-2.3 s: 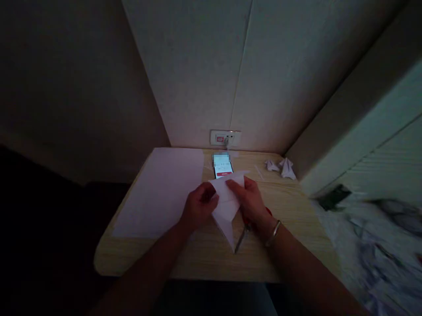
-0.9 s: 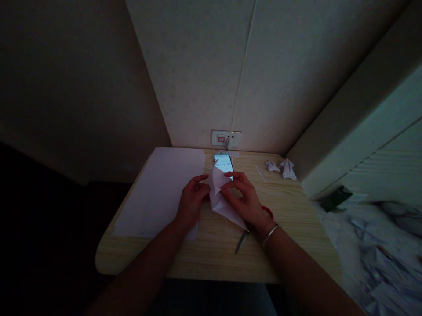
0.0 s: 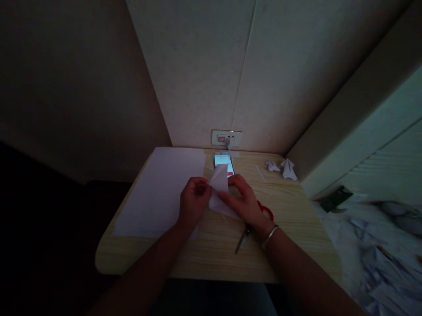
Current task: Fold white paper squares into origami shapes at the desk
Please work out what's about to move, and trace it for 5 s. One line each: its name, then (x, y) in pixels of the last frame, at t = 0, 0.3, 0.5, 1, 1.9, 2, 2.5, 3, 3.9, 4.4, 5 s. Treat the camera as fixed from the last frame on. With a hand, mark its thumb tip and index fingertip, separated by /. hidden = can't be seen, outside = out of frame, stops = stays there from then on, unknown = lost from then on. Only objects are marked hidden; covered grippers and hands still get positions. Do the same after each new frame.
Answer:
white folded origami paper: (220, 190) (227, 187) (228, 188) (228, 187) (225, 186) (222, 185) (208, 181) (211, 183) (214, 182) (218, 183) (223, 185)
left hand: (212, 187)/(207, 183) (217, 191)/(217, 191) (217, 193)/(216, 193) (218, 192)/(217, 194) (217, 188)/(215, 189) (214, 186)/(212, 187) (200, 180)/(196, 181) (201, 183)/(201, 177) (208, 187)/(206, 179) (211, 188)/(209, 182) (217, 187)/(217, 190)
right hand: (220, 192)/(222, 189) (222, 190)/(221, 191) (223, 192)/(222, 192) (222, 192)/(221, 193) (219, 192)/(219, 196) (219, 191)/(220, 193) (216, 194)/(214, 191) (216, 196)/(212, 189) (217, 192)/(216, 194) (217, 190)/(219, 193) (223, 184)/(226, 191)

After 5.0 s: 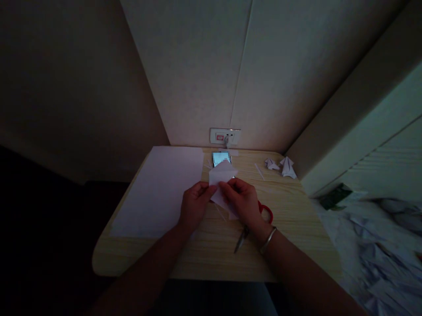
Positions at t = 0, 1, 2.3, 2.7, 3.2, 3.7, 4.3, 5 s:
white folded origami paper: (221, 184) (218, 194) (220, 210) (223, 214) (222, 213) (224, 213) (225, 209) (226, 206)
right hand: (221, 183)/(224, 190) (229, 188)/(228, 189) (230, 191)/(221, 183) (233, 194)/(221, 187) (232, 198)/(215, 188) (228, 196)/(219, 188) (225, 198)/(219, 181) (224, 195)/(219, 188)

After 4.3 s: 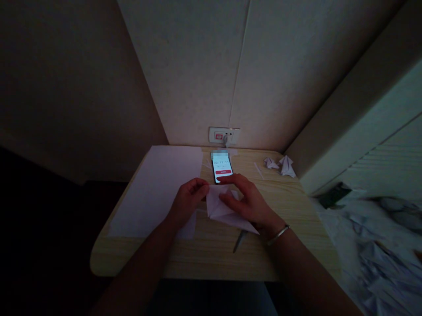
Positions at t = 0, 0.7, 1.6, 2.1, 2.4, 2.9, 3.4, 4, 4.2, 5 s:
white folded origami paper: (224, 208) (225, 206) (225, 204) (225, 201) (224, 193) (225, 193) (224, 198) (222, 201) (222, 199) (223, 206)
left hand: (210, 187)/(208, 189) (214, 190)/(214, 189) (213, 188)/(211, 188) (216, 194)/(210, 188) (215, 192)/(210, 189) (217, 197)/(215, 191) (216, 193)/(210, 194) (216, 190)/(219, 188) (214, 188)/(215, 189) (211, 184)/(211, 191)
right hand: (224, 197)/(218, 181) (223, 194)/(218, 188) (225, 186)/(224, 180) (223, 188)/(224, 181) (228, 185)/(229, 179) (221, 193)/(222, 173) (222, 188)/(222, 179) (221, 189)/(220, 178) (227, 182)/(225, 170) (223, 185)/(222, 184)

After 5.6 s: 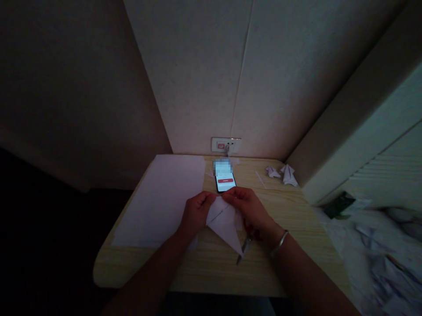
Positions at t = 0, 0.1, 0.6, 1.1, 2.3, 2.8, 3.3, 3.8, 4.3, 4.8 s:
white folded origami paper: (224, 219) (223, 219) (224, 215) outside outside (229, 248) (224, 216) (220, 185) (218, 188) (221, 189)
left hand: (215, 196)/(216, 201) (213, 194)/(217, 198) (223, 196)/(220, 200) (233, 281)/(224, 289) outside (220, 239)/(217, 241) (215, 220)/(216, 200) (213, 188)/(210, 173) (209, 177)/(205, 179) (216, 187)/(210, 180)
right hand: (223, 197)/(224, 200) (224, 196)/(224, 199) (229, 190)/(228, 193) (250, 298)/(252, 302) outside (255, 240)/(246, 232) (249, 205)/(246, 201) (237, 189)/(231, 175) (239, 180)/(237, 169) (226, 187)/(227, 185)

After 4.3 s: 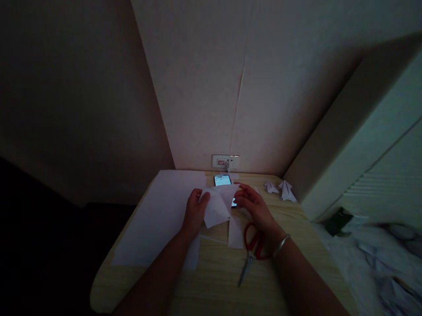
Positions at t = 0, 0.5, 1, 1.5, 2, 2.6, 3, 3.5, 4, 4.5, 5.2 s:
white folded origami paper: (218, 204) (222, 205) (216, 206) (221, 211) (226, 214) (228, 219) (228, 218) (219, 213) (222, 216) (226, 205) (220, 204)
left hand: (210, 192)/(206, 195) (216, 202)/(211, 195) (211, 194)/(213, 198) (215, 197)/(216, 203) (209, 196)/(215, 205) (222, 209)/(220, 207) (224, 208)/(220, 212) (215, 198)/(212, 205) (216, 201)/(216, 198) (216, 198)/(215, 202) (213, 197)/(212, 201)
right hand: (238, 196)/(236, 185) (227, 202)/(227, 201) (222, 206)/(221, 205) (225, 207)/(222, 204) (229, 205)/(227, 205) (227, 213)/(228, 207) (225, 207)/(225, 209) (233, 199)/(225, 202) (231, 199)/(226, 205) (238, 199)/(233, 194) (223, 211)/(221, 203)

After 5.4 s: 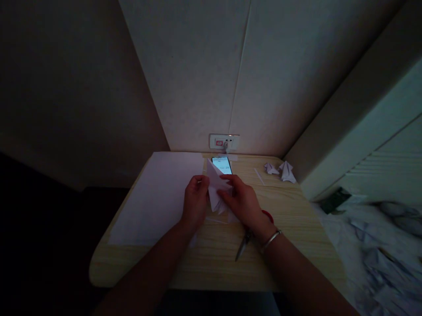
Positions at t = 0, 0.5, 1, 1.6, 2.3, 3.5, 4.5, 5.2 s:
left hand: (209, 177)/(208, 181) (218, 182)/(216, 182) (210, 177)/(211, 178) (206, 177)/(205, 179) (217, 183)/(213, 180) (216, 183)/(214, 179) (211, 179)/(210, 178) (223, 190)/(219, 177)
right hand: (221, 192)/(221, 177) (224, 192)/(219, 187) (226, 195)/(214, 189) (226, 189)/(217, 193) (227, 182)/(228, 182) (226, 197)/(215, 188) (221, 190)/(221, 190) (228, 181)/(227, 183)

